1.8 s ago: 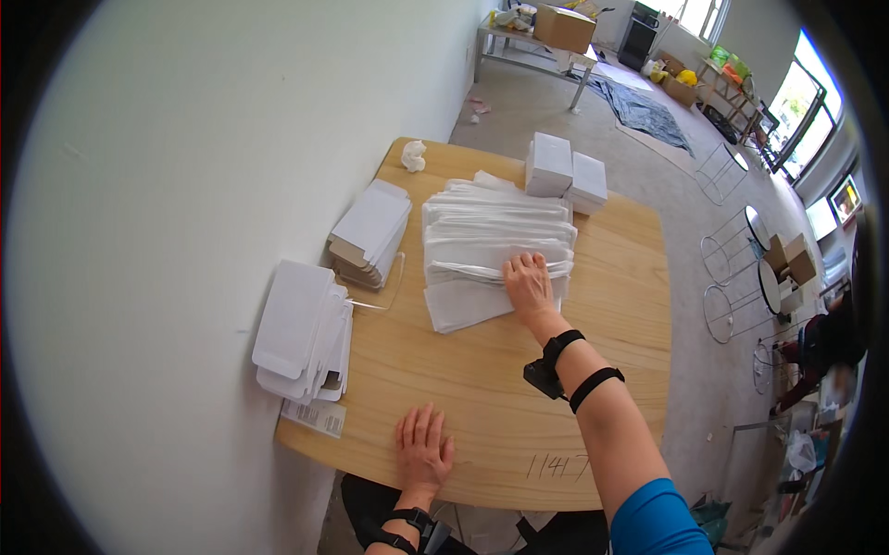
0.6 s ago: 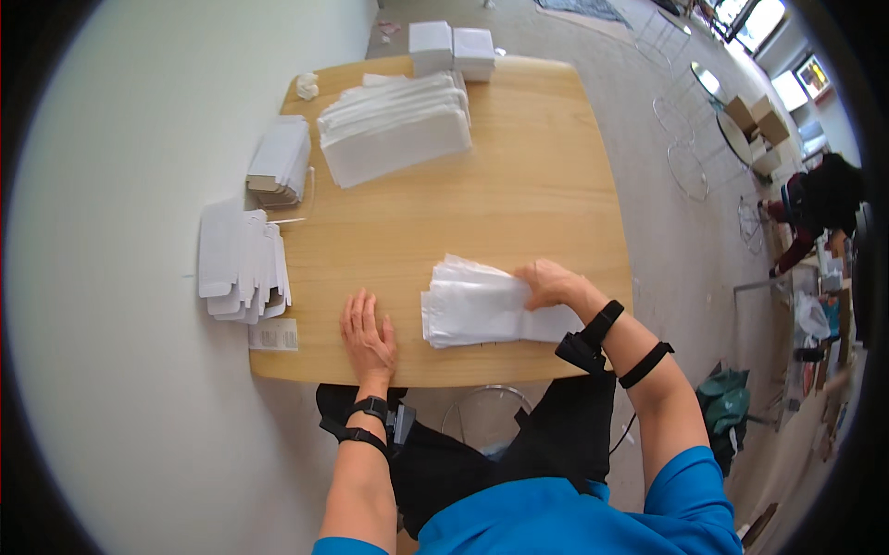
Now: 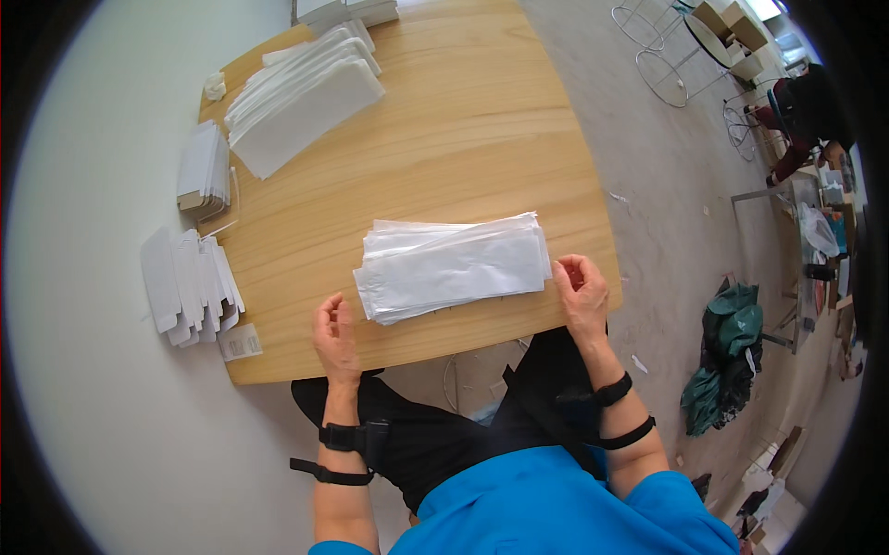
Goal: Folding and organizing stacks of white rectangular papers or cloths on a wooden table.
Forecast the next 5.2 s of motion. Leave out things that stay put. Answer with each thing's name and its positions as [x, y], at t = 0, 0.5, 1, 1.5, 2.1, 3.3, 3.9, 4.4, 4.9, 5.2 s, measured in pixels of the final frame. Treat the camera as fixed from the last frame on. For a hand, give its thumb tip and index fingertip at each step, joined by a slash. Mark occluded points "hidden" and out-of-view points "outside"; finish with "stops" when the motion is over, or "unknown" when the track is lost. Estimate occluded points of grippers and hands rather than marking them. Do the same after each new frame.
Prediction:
thick stack of white paper sleeves: [453, 268] [454, 268] [453, 267] [452, 267] [453, 266] [454, 269] [463, 294] [457, 292] [458, 301] [459, 302]
left hand: [345, 306]/[337, 296] [391, 298]/[368, 288] [384, 296]/[362, 284] [396, 297]/[357, 277] [397, 299]/[359, 276] [396, 291]/[387, 269] [393, 316]/[395, 314] [388, 310]/[394, 299] [389, 322]/[398, 317] [370, 319]/[342, 288]
right hand: [554, 268]/[562, 265] [529, 268]/[547, 246] [537, 274]/[554, 247] [501, 279]/[493, 250] [526, 270]/[552, 231] [514, 261]/[512, 233] [531, 289]/[527, 283] [533, 279]/[528, 275] [537, 314]/[517, 296] [524, 269]/[550, 241]

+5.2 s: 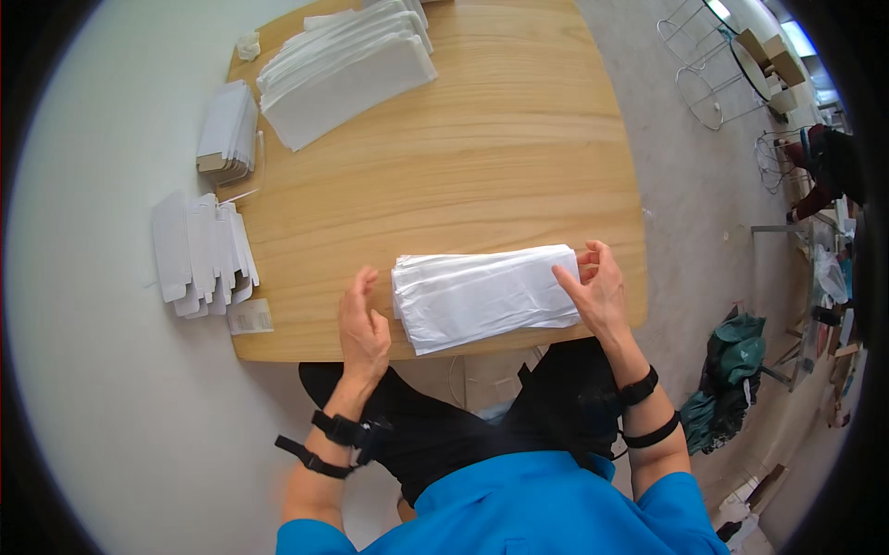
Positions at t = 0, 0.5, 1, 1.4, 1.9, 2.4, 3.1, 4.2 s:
thick stack of white paper sleeves: [486, 297] [484, 292] [487, 273] [482, 266] [456, 260] [472, 259] [474, 318] [478, 414]
left hand: [394, 305]/[369, 270] [422, 287]/[393, 278] [428, 288]/[414, 260] [419, 285]/[409, 265] [397, 281]/[393, 258] [420, 277]/[416, 258] [451, 300]/[476, 292] [480, 439]/[483, 413]
right hand: [558, 273]/[586, 248] [550, 263]/[567, 255] [560, 264]/[572, 243] [522, 263]/[541, 187] [528, 257]/[522, 242] [534, 259]/[527, 237] [501, 363]/[495, 350] [488, 415]/[476, 375]

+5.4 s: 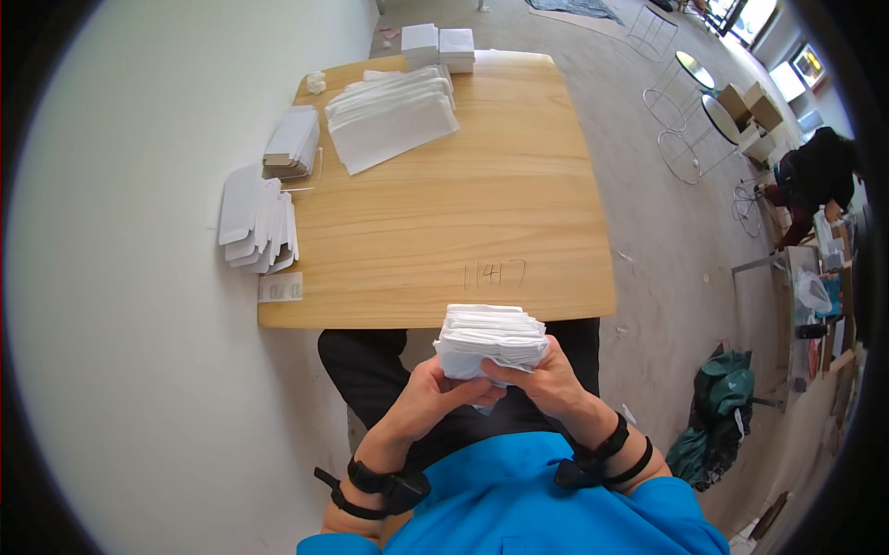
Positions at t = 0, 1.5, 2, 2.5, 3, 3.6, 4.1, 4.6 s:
thick stack of white paper sleeves: [489, 347] [467, 360] [459, 351] [453, 344] stops
left hand: [485, 381]/[491, 357] [472, 391]/[479, 376] [458, 388]/[465, 371] [465, 386]/[467, 370] [453, 391]/[463, 375] [413, 367]/[451, 379] [402, 369]/[446, 337] [398, 371]/[446, 342]
right hand: [489, 364]/[477, 343] [535, 429]/[537, 404] [525, 404]/[534, 394] [510, 370]/[533, 337] [512, 367]/[534, 340] [524, 357]/[532, 346] [535, 398]/[530, 378] [524, 364]/[526, 354]

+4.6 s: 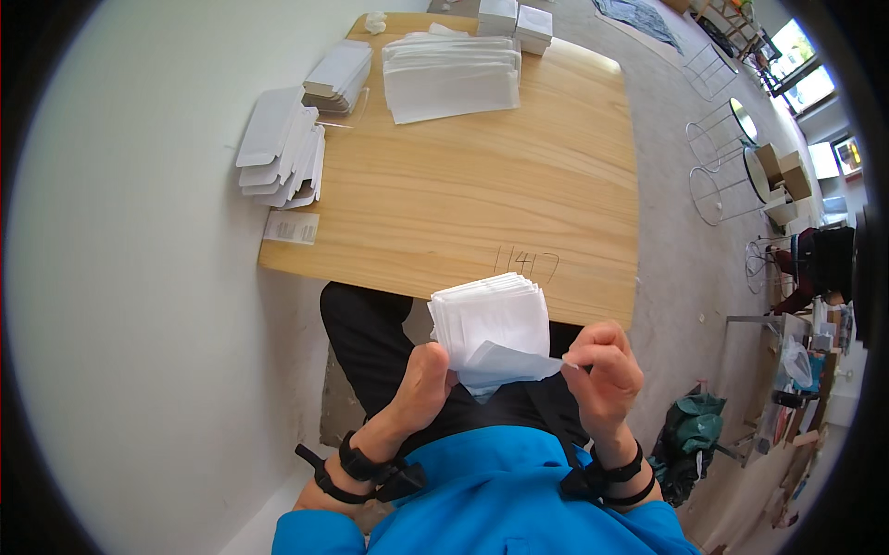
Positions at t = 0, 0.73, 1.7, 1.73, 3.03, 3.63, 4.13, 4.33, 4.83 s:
left hand: [428, 349]/[476, 324] [449, 347]/[482, 337] [469, 362]/[479, 348] [473, 362]/[483, 349] [486, 368]/[492, 348] [476, 360]/[486, 346] [455, 351]/[471, 343] [478, 365]/[488, 346] [461, 353]/[476, 344]
right hand: [561, 365]/[570, 356] [549, 429]/[551, 420] [555, 397]/[556, 387] [558, 391]/[558, 381] [554, 340]/[560, 330] [578, 356]/[576, 340] [565, 392]/[561, 383] [572, 348]/[566, 344] [565, 392]/[553, 384]

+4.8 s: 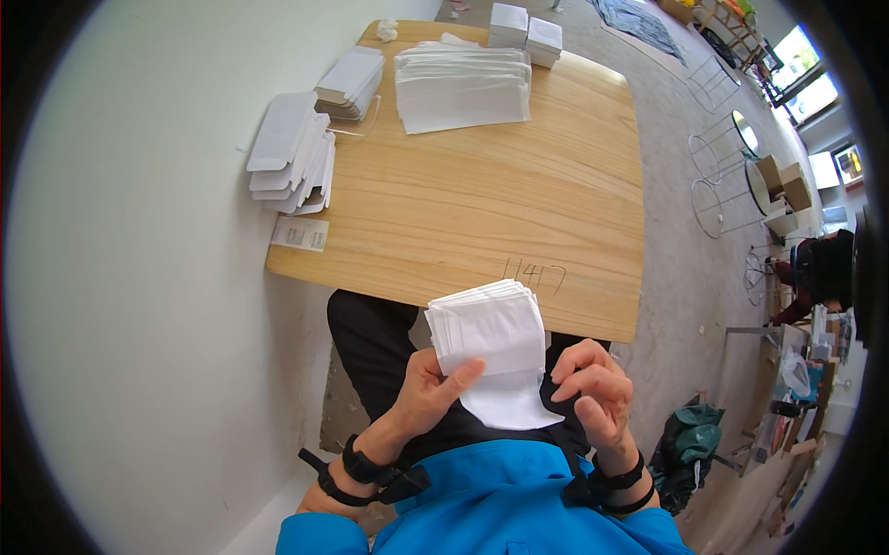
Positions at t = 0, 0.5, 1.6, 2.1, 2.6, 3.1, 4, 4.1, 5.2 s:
left hand: [472, 363]/[486, 355] [490, 379]/[496, 358] [428, 353]/[471, 338] [491, 380]/[497, 359] [475, 371]/[485, 356] [485, 380]/[493, 359] [475, 371]/[486, 358] [469, 368]/[483, 357] [459, 362]/[473, 352]
right hand: [573, 401]/[561, 394] [552, 351]/[559, 339] [537, 420]/[550, 415] [565, 356]/[570, 342] [565, 406]/[563, 396] [549, 346]/[556, 323] [551, 354]/[557, 340] [552, 357]/[559, 344] [553, 391]/[556, 376]

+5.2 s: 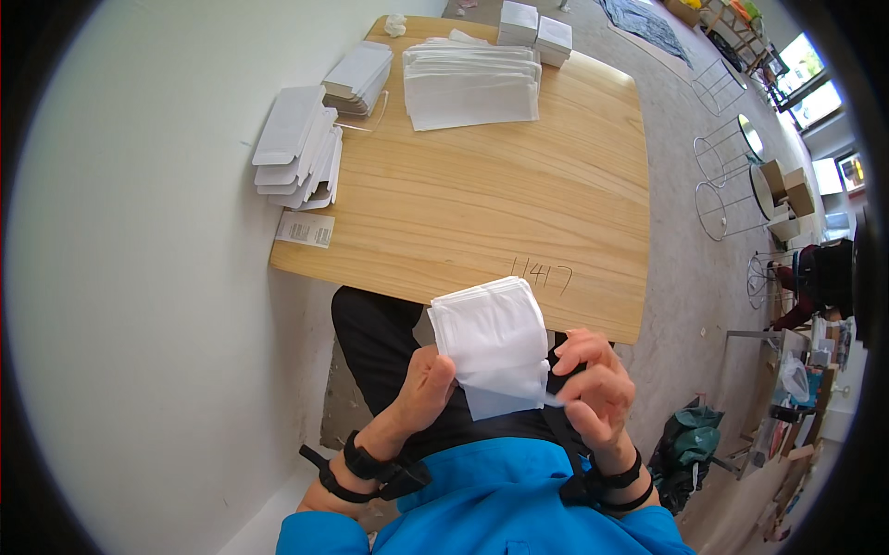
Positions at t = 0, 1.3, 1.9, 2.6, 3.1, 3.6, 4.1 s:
thick stack of white paper sleeves: [489, 334] [428, 298] [430, 287] [315, 335] [285, 364] [287, 365] [300, 341]
thin stack of white paper sleeves: hidden [483, 347] [500, 333] [487, 314] [345, 304] [358, 231] [364, 214]
left hand: [468, 363]/[482, 353] [431, 311]/[434, 296] [439, 305]/[441, 289] [306, 350]/[306, 332] [272, 378]/[275, 363] [278, 378]/[280, 365] [308, 362]/[297, 340]
right hand: [563, 393]/[566, 378] [544, 340]/[482, 319] [508, 337]/[502, 320] [490, 313]/[483, 298] [347, 317]/[343, 306] [373, 205]/[379, 202] [438, 230]/[418, 232]

